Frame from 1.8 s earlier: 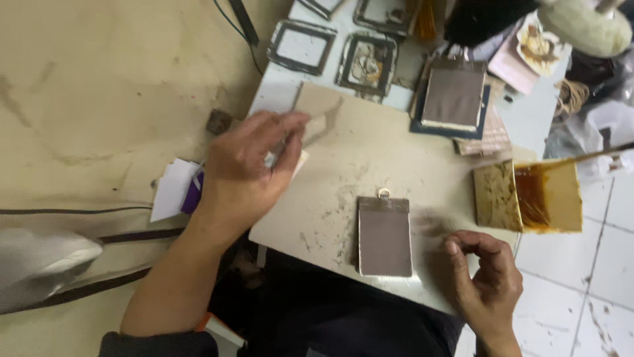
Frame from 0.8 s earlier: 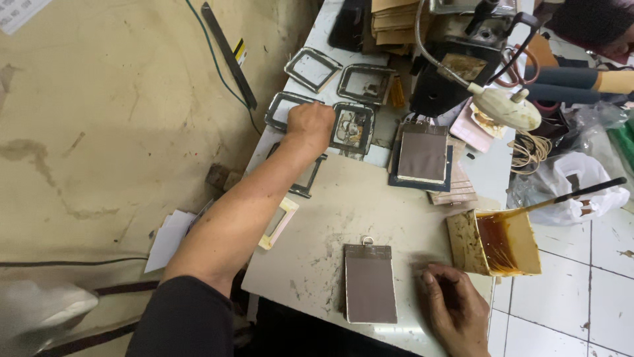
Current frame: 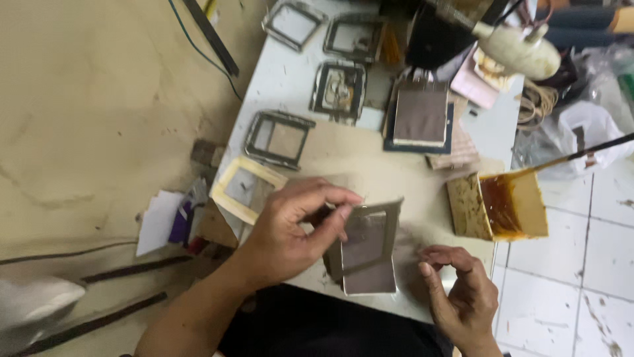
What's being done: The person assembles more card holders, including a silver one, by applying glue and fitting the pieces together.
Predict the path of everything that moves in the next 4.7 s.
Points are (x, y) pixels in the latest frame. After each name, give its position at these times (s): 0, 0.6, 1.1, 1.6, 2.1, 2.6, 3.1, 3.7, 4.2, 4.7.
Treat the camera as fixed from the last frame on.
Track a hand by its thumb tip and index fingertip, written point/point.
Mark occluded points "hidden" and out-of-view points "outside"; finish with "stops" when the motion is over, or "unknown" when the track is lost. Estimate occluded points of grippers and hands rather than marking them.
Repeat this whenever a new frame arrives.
olive leather window frame: (367, 236) (377, 261) (360, 244) (349, 232) (347, 229) (356, 227) (360, 226) (360, 235) (355, 237) (380, 258)
card holder back with metal ring: (368, 262) (368, 262) (368, 262) (368, 262) (368, 262) (368, 262) (368, 262) (368, 262) (366, 254) (386, 264)
left hand: (351, 210)/(362, 205) (355, 275)/(362, 270) (343, 252)/(340, 265) (339, 241)/(328, 253) (339, 238)/(328, 247) (339, 242)/(332, 251) (341, 243)/(333, 253) (343, 243)/(330, 252) (353, 236)/(344, 218) (373, 248)/(366, 220)
right hand: (427, 267)/(436, 261) (422, 281)/(441, 283) (401, 263)/(407, 259) (398, 253)/(403, 249) (398, 253)/(399, 245) (393, 248)/(391, 240) (393, 244)/(390, 232) (391, 248)/(399, 232) (383, 241)/(395, 205) (412, 246)/(430, 211)

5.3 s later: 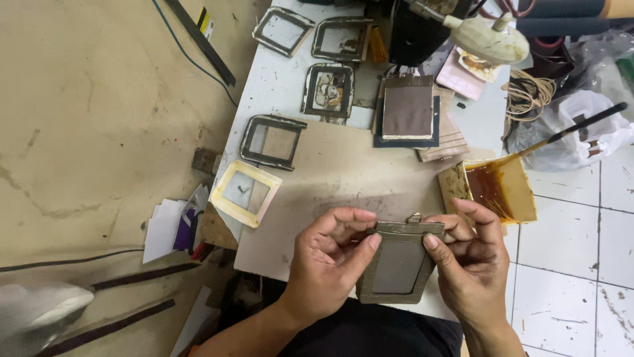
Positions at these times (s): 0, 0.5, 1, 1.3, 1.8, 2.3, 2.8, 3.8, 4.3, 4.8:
olive leather window frame: (398, 266) (406, 274) (408, 279) (401, 281) (406, 228) (385, 236) (376, 277) (393, 244) (391, 245) (395, 238)
card holder back with metal ring: (399, 261) (409, 268) (412, 274) (404, 277) (410, 227) (388, 234) (379, 277) (391, 246) (388, 247) (390, 240)
left hand: (377, 240)/(372, 220) (375, 240)/(370, 220) (378, 246)/(373, 223) (388, 243)/(378, 221) (365, 252)/(356, 225) (351, 234)/(340, 214) (369, 248)/(357, 214) (360, 241)/(353, 228) (352, 232)/(352, 221) (359, 236)/(357, 215)
right hand: (429, 241)/(455, 206) (448, 252)/(467, 205) (448, 254)/(472, 210) (440, 252)/(463, 204) (456, 230)/(500, 191) (421, 245)/(463, 200) (413, 246)/(413, 190) (432, 225)/(467, 182) (437, 217)/(468, 184) (434, 218)/(485, 193)

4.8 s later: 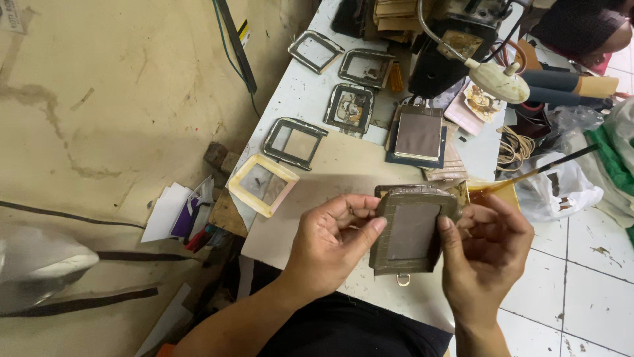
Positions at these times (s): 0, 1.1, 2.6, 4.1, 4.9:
olive leather window frame: (412, 232) (376, 242) (372, 242) (395, 251) (398, 249)
card holder back with metal ring: (410, 230) (376, 239) (372, 241) (395, 251) (398, 251)
left hand: (383, 224)/(382, 207) (366, 223)/(373, 217) (351, 228)/(353, 203) (373, 224)/(381, 214) (369, 220)/(373, 208)
right hand: (445, 220)/(491, 202) (396, 240)/(419, 210) (392, 231)/(412, 205) (428, 242)/(451, 213) (441, 243)/(459, 210)

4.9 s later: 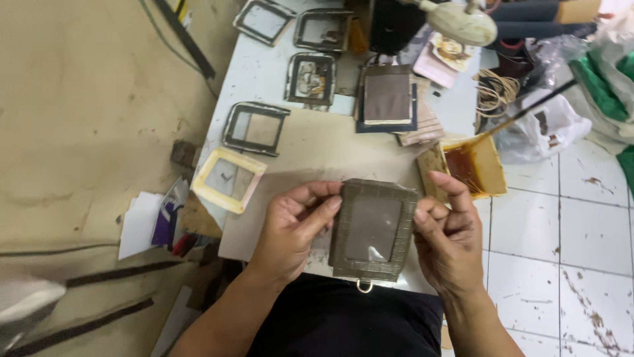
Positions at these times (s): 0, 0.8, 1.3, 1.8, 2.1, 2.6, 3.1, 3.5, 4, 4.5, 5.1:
olive leather window frame: (373, 228) (370, 227) (359, 223) (362, 216) (360, 219) (365, 223) (367, 214) (369, 215) (370, 216) (375, 222) (375, 225)
card holder back with metal ring: (373, 230) (370, 228) (358, 224) (360, 216) (359, 216) (362, 211) (364, 213) (367, 215) (370, 217) (374, 223) (374, 226)
left hand: (339, 203)/(341, 190) (353, 214)/(346, 188) (349, 211)/(348, 200) (352, 204)/(349, 190) (352, 205)/(352, 186) (346, 190)/(360, 181) (329, 178)/(356, 185) (353, 201)/(362, 189) (346, 201)/(345, 188) (345, 206)/(348, 197) (348, 208)/(350, 199)
right hand: (418, 214)/(433, 176) (413, 212)/(436, 176) (384, 203)/(393, 168) (375, 211)/(395, 166) (363, 222)/(369, 178) (371, 217)/(384, 169) (365, 198)/(383, 160) (365, 195)/(385, 159) (400, 201)/(419, 165) (409, 199)/(431, 165) (409, 201)/(427, 169)

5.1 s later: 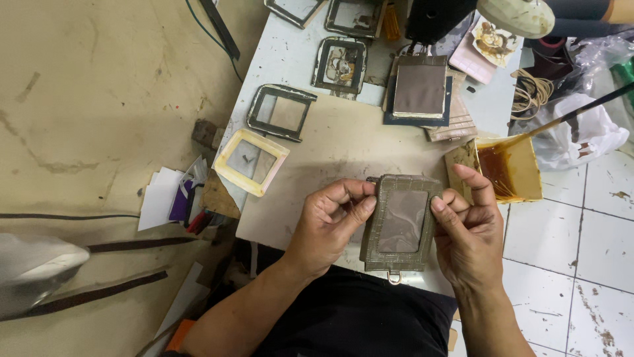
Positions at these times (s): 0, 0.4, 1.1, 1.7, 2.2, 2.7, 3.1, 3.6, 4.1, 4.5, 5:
olive leather window frame: (401, 222) (394, 221) (391, 220) (397, 215) (398, 234) (399, 243) (401, 245) (401, 243) (404, 237) (406, 205) (386, 251)
card holder back with metal ring: (400, 223) (393, 222) (391, 221) (397, 215) (399, 230) (398, 243) (400, 245) (400, 241) (404, 236) (403, 201) (384, 249)
left hand: (376, 202)/(379, 193) (381, 199)/(375, 180) (383, 193)/(377, 181) (381, 197)/(373, 192) (401, 221)/(392, 213) (397, 218)/(406, 201) (397, 221)/(403, 209) (396, 218)/(399, 209) (396, 213)/(399, 199) (386, 207)/(371, 167) (379, 245)/(383, 218)
right hand: (438, 200)/(461, 169) (431, 202)/(464, 165) (435, 209)/(456, 168) (435, 220)/(462, 178) (424, 218)/(452, 169) (425, 227)/(454, 174) (428, 226)/(450, 176) (433, 227)/(456, 178) (428, 221)/(461, 166) (430, 215)/(473, 166) (408, 230)/(423, 185)

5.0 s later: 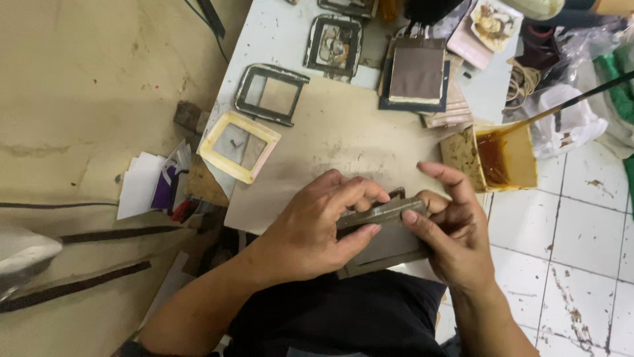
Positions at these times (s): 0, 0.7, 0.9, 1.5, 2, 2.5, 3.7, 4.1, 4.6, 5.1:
olive leather window frame: (384, 237) (363, 293) (359, 292) (356, 293) (354, 292) (382, 265) (397, 247) (401, 247) (396, 242) (400, 241)
card holder back with metal ring: (381, 234) (360, 290) (357, 290) (355, 290) (352, 290) (379, 264) (394, 246) (398, 245) (393, 240) (397, 240)
left hand: (377, 230)/(382, 202) (362, 285)/(366, 272) (359, 283)/(362, 271) (349, 279)/(353, 268) (346, 277)/(349, 271) (360, 253)/(368, 233) (357, 225)/(354, 214) (362, 227)/(358, 214) (353, 220)/(350, 205) (355, 219)/(352, 203)
right hand: (406, 215)/(422, 167) (385, 265)/(378, 226) (380, 263)/(378, 221) (384, 278)/(380, 237) (374, 278)/(368, 240) (410, 248)/(419, 212) (425, 239)/(442, 201) (427, 240)/(444, 200) (434, 241)/(459, 200) (437, 239)/(460, 195)

